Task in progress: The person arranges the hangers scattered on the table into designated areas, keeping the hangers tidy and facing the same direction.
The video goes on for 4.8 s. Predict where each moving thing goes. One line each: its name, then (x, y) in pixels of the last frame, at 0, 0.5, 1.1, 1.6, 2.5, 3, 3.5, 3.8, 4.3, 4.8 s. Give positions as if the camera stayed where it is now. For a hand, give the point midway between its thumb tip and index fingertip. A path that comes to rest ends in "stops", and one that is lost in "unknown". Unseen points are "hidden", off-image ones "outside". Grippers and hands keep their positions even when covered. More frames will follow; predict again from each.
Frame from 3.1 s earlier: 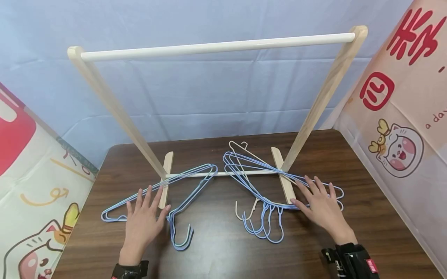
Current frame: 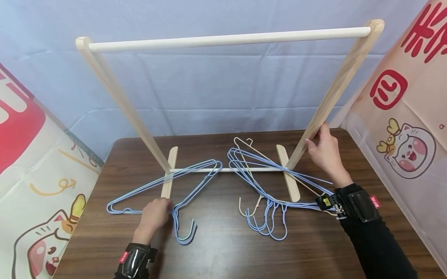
blue wire hanger: (173, 191) (173, 192) (173, 191) (172, 190) (171, 184) (173, 180) (174, 178) (174, 176) (178, 170) (181, 165)
left hand: (174, 211) (174, 211) (174, 209) (173, 200) (170, 192) (170, 188) (174, 183) (175, 178) (179, 168) (183, 163)

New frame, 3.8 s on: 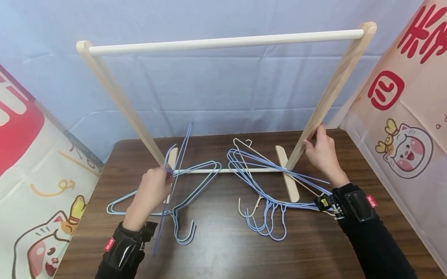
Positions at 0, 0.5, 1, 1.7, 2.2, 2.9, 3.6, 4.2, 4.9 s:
blue wire hanger: (174, 176) (178, 170) (181, 165) (191, 157) (198, 148) (211, 136) (230, 124) (252, 113) (256, 122)
left hand: (175, 178) (179, 168) (182, 163) (191, 153) (198, 139) (214, 127) (233, 113) (256, 100) (261, 102)

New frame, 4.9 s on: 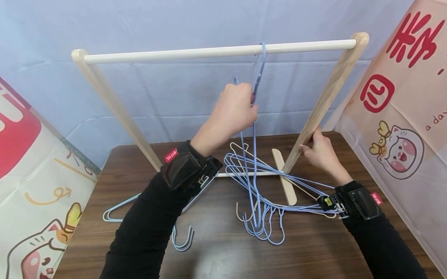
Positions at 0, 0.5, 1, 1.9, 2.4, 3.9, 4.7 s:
left hand: (256, 107) (257, 105) (256, 105) (224, 124) (210, 145) (174, 201) (169, 216)

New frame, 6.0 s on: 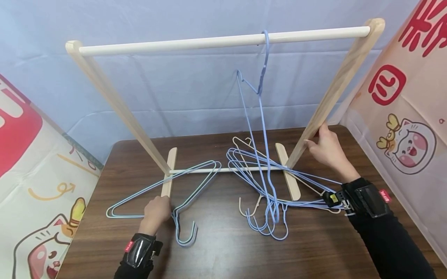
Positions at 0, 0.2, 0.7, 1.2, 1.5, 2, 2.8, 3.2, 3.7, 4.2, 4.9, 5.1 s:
blue wire hanger: (172, 193) (173, 192) (173, 191) (172, 189) (170, 187) (167, 185) (164, 180) (165, 178) (167, 174) (170, 166) (175, 156) (179, 150)
left hand: (172, 208) (173, 208) (173, 205) (171, 202) (170, 198) (165, 189) (165, 183) (164, 183) (164, 182) (169, 173) (180, 161) (183, 157)

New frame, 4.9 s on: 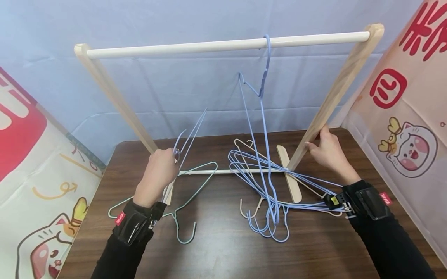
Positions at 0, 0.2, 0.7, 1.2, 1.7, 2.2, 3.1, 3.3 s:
blue wire hanger: (178, 157) (182, 151) (193, 143) (207, 134) (219, 126) (230, 118) (246, 106) (249, 105)
left hand: (182, 161) (186, 158) (196, 148) (209, 137) (219, 129) (236, 120) (256, 101) (257, 101)

